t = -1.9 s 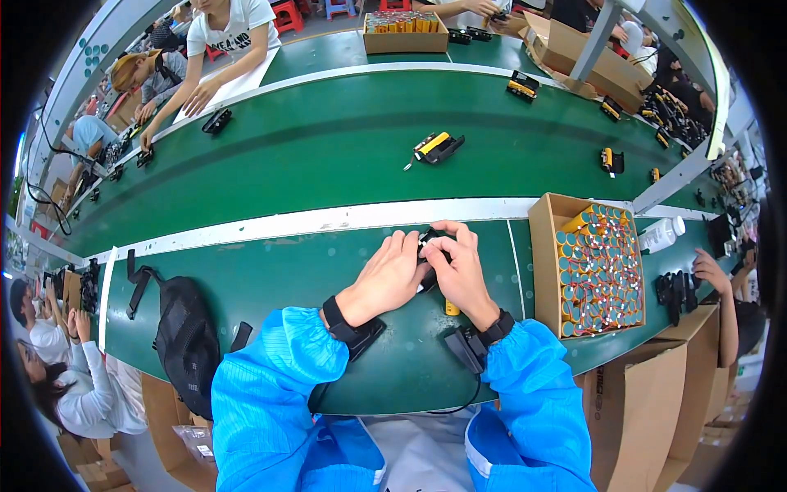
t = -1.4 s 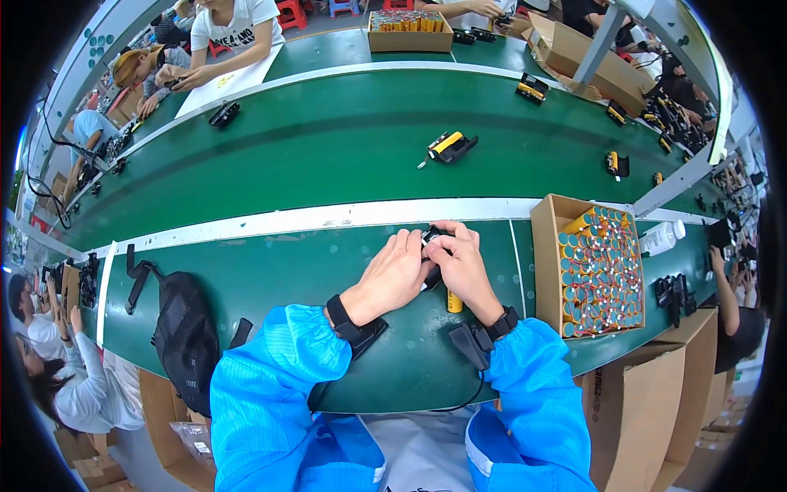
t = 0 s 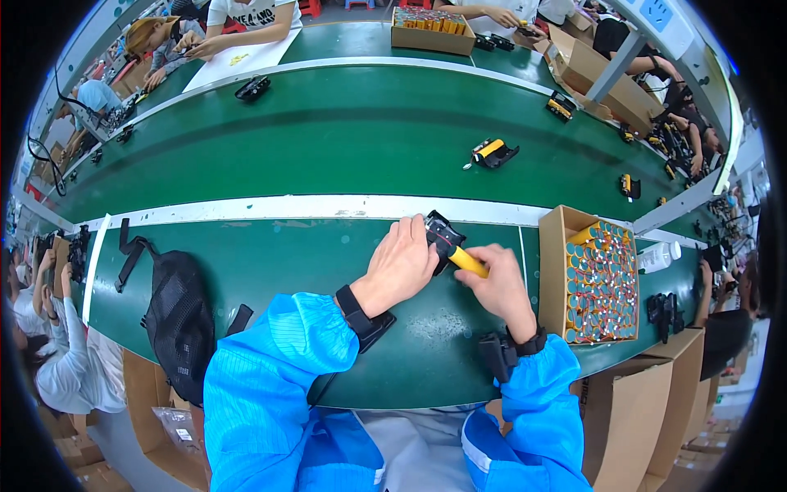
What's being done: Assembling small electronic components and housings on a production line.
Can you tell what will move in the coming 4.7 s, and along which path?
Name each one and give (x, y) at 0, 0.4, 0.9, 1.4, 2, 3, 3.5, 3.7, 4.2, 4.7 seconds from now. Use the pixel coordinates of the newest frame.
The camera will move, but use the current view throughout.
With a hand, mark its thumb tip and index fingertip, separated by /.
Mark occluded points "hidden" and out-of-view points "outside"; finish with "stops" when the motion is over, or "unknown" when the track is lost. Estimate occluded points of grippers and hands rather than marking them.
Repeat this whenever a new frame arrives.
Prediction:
black plastic housing: (443, 240) (450, 244) (430, 221) (430, 216) (425, 222) (425, 220) (422, 222) (425, 225) (423, 213) (419, 214)
yellow battery: (469, 263) (478, 241) (437, 220) (440, 215) (430, 219) (428, 218) (422, 218) (424, 220) (430, 211) (424, 210)
left hand: (433, 249)/(418, 216) (439, 256)/(426, 225) (427, 253)/(414, 218) (418, 265)/(421, 230) (407, 267)/(410, 242) (392, 259)/(405, 239) (393, 255)/(403, 237) (399, 254)/(408, 229) (424, 232)/(409, 211) (414, 230)/(396, 207)
right hand: (467, 274)/(464, 264) (472, 258)/(472, 234) (431, 246)/(432, 220) (429, 251)/(430, 224) (411, 258)/(418, 230) (410, 257)/(439, 209) (410, 255)/(437, 202) (414, 254)/(438, 202) (414, 239)/(434, 192) (401, 247)/(422, 201)

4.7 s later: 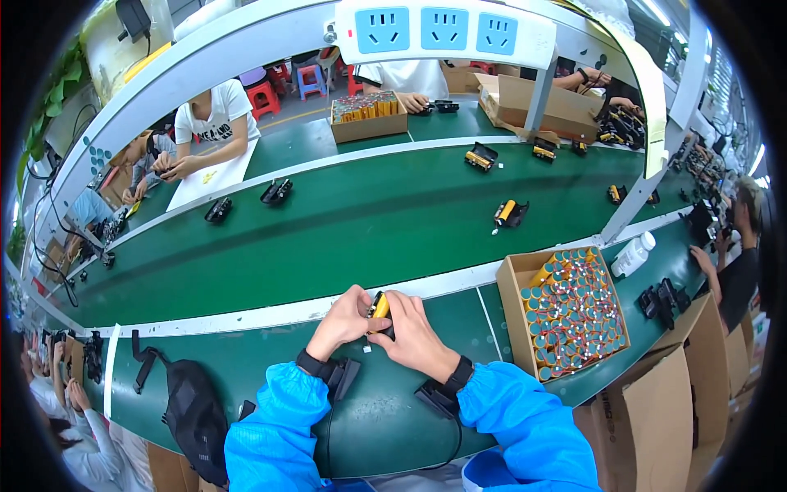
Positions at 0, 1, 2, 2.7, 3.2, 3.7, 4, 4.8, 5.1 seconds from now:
black plastic housing: (380, 310) (293, 244) (321, 247) stops
yellow battery: (381, 307) (285, 244) (312, 249) stops
black plastic housing: (277, 192) (277, 192) (277, 192) (314, 187) (384, 319) (365, 360) (375, 353) (350, 355) (272, 367)
yellow battery: hidden hidden (548, 264) (553, 251) (545, 248) (432, 373) (434, 364) (446, 366) (462, 378)
left hand: (386, 320)/(368, 303) (283, 243)/(276, 248) (379, 259)/(370, 267) (314, 199)/(298, 192) (354, 333)/(369, 312) (395, 341)/(398, 331) (410, 341)/(411, 328) (358, 343)/(346, 312) (278, 358)/(268, 329)
right hand: (377, 339)/(386, 295) (398, 306)/(402, 295) (546, 263)/(556, 255) (558, 240)/(559, 234) (548, 225)/(537, 226) (420, 357)/(398, 357) (423, 342)/(411, 343) (427, 328)/(422, 331) (430, 345)/(429, 345)

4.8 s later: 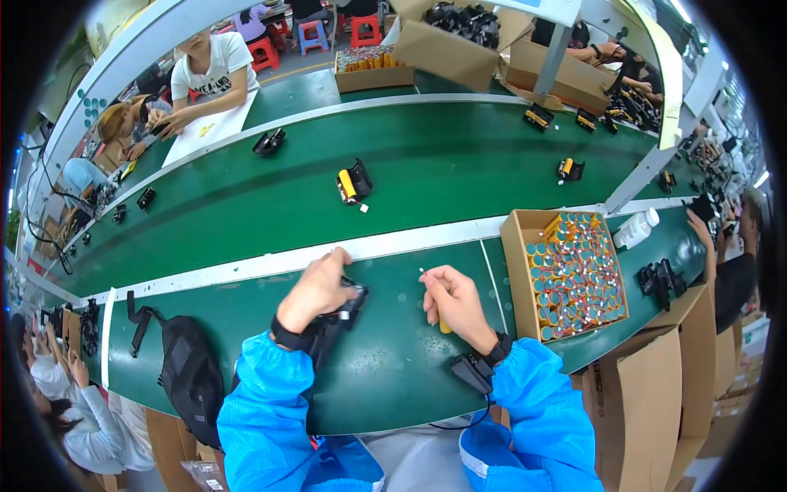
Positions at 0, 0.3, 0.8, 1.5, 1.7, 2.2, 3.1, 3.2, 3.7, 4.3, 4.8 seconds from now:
black plastic housing: (347, 304) (265, 318) (252, 318) (235, 319) stops
yellow battery: (444, 320) (459, 334) (490, 319) (494, 336) stops
open cardboard box of black housings: (457, 39) (457, 39) (457, 39) (484, 104) (489, 116) (490, 123) (512, 116) stops
bunch of black housings: hidden hidden hidden hidden hidden hidden hidden hidden hidden (520, 86) (497, 120)
left hand: (354, 293)/(343, 260) (271, 309)/(262, 279) (278, 248)/(269, 231) (447, 156)/(443, 128) (454, 171)/(450, 140) (463, 127)/(437, 136) (477, 119)/(469, 124) (466, 123)/(464, 128) (485, 109)/(487, 110) (516, 76)/(515, 50) (482, 82)/(463, 90)
right hand: (426, 278)/(420, 282) (428, 297)/(427, 297) (476, 341)/(473, 319) (530, 149)/(534, 153) (511, 120)/(518, 126) (523, 157)/(526, 165) (501, 108)/(507, 127) (491, 114)/(500, 130) (502, 112)/(513, 118) (531, 39)/(541, 41) (505, 69)/(524, 73)

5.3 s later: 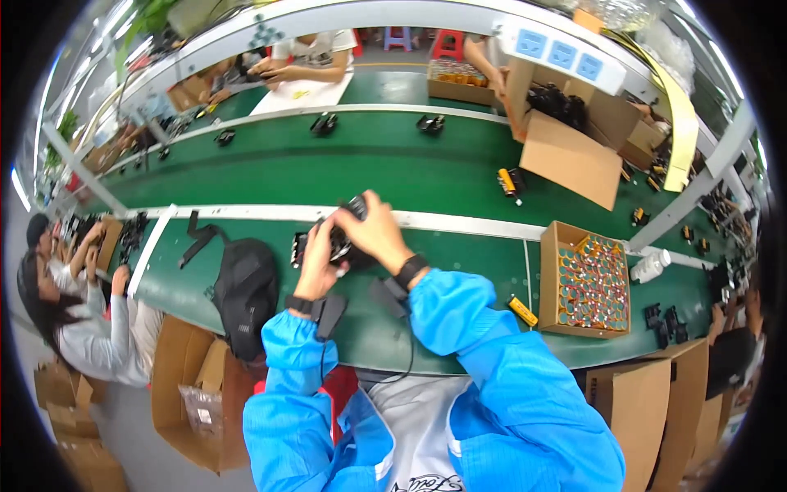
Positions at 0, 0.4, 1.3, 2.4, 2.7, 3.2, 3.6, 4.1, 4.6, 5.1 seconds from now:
yellow battery: (523, 312) (523, 312) (523, 312) (523, 312) (523, 312) (523, 312) (523, 312) (523, 312) (510, 318) (476, 291)
bunch of black housings: (347, 234) (333, 248) (291, 268) (291, 268) (291, 268) (291, 268) (291, 268) hidden hidden hidden
bunch of black housings: hidden hidden hidden (515, 139) (564, 127) (518, 157) (334, 255) (333, 255) (338, 260) (346, 279)
left hand: (328, 216)/(334, 219) (314, 223)/(298, 224) (526, 121)/(521, 119) (513, 119)/(503, 115) (578, 95)/(577, 86) (534, 141)/(518, 144) (335, 250)/(334, 242) (311, 278)/(299, 259) (351, 210)/(337, 192) (355, 267)/(353, 234)
right hand: (336, 216)/(361, 194) (434, 215)/(433, 207) (535, 117)/(526, 122) (527, 137)/(528, 129) (567, 131)/(565, 115) (531, 163)/(534, 148) (338, 266)/(353, 239) (468, 280)/(468, 248) (506, 319)/(510, 303) (475, 277)/(469, 274)

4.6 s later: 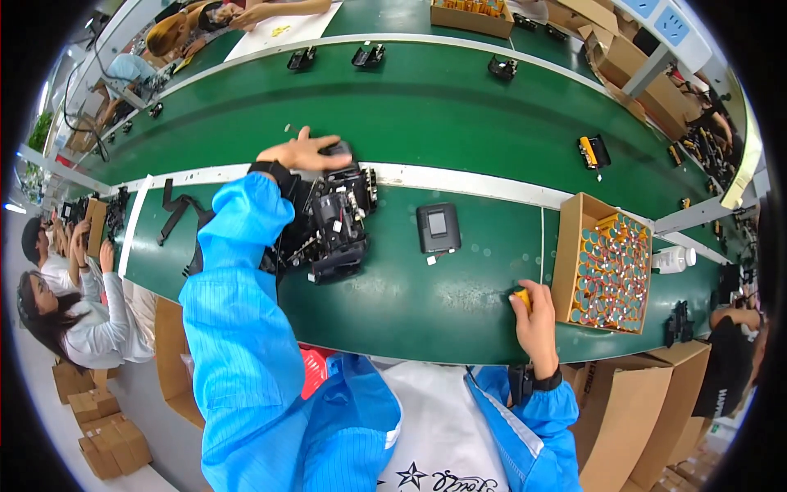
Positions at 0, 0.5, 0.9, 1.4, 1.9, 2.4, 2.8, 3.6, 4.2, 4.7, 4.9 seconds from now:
yellow battery: (524, 301) (490, 268) (506, 261) (529, 306) (643, 274) (634, 213) (620, 226) (640, 307) (511, 342) (512, 336) (513, 334)
bunch of black housings: (332, 215) (338, 244) (350, 234) (332, 244) (375, 229) stops
black plastic housing: (438, 228) (438, 228) (438, 228) (438, 228) (446, 226) (411, 232) stops
black plastic housing: (502, 68) (502, 68) (502, 68) (502, 68) (502, 68) (502, 68) (543, 84) (523, 287) (503, 277) (513, 255) (515, 250)
left hand: (347, 157)/(333, 134) (350, 229)/(350, 186) (339, 216)/(334, 176) (323, 190)/(314, 167) (449, 236)/(463, 192) (503, 150)/(496, 126) (527, 101)/(524, 90) (497, 301)/(494, 290) (478, 299)/(478, 264) (491, 282)/(479, 256) (491, 281)/(481, 259)
right hand: (519, 301)/(526, 282) (490, 249)/(484, 243) (511, 236)/(496, 238) (533, 274)/(522, 282) (643, 234)/(638, 246) (640, 183)/(633, 194) (620, 198)/(616, 207) (663, 262)/(656, 264) (520, 305)/(514, 308) (501, 295)/(499, 299) (502, 294)/(499, 297)

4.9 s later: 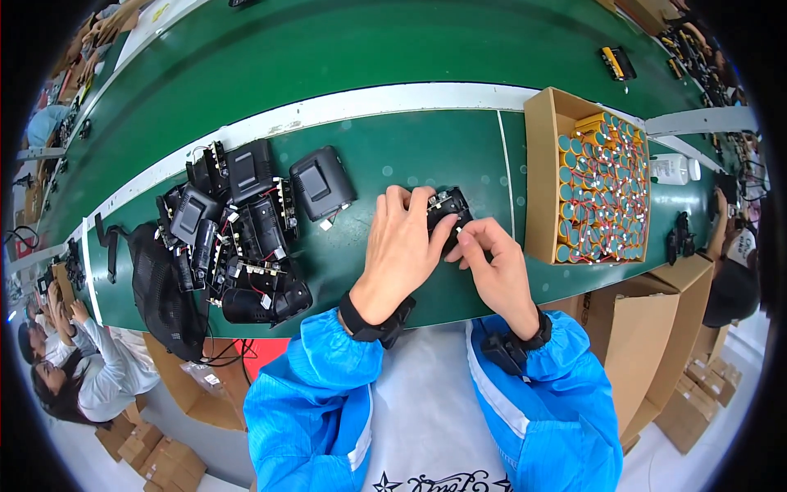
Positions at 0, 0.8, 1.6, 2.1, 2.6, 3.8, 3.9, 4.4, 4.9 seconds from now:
yellow battery: (483, 288) (485, 274) (463, 264) (469, 255) (482, 238) (443, 214) (437, 213) (419, 204) (418, 190)
black plastic housing: (446, 213) (445, 216) (457, 214) (458, 208) (451, 209) (434, 206) (430, 206) (424, 207) (427, 196)
left hand: (445, 220)/(427, 194) (432, 224)/(422, 188) (436, 231)/(425, 200) (439, 227)/(426, 199) (440, 227)/(412, 193) (408, 259)/(409, 222) (401, 266)/(407, 229) (404, 239)/(396, 205) (422, 207)/(401, 192)
right hand: (462, 236)/(460, 238) (470, 230)/(466, 230) (443, 218)/(444, 208) (444, 209)/(442, 203) (484, 246)/(480, 227) (434, 239)/(429, 213) (430, 238)/(427, 206) (417, 232)/(425, 187) (522, 214)/(520, 181)

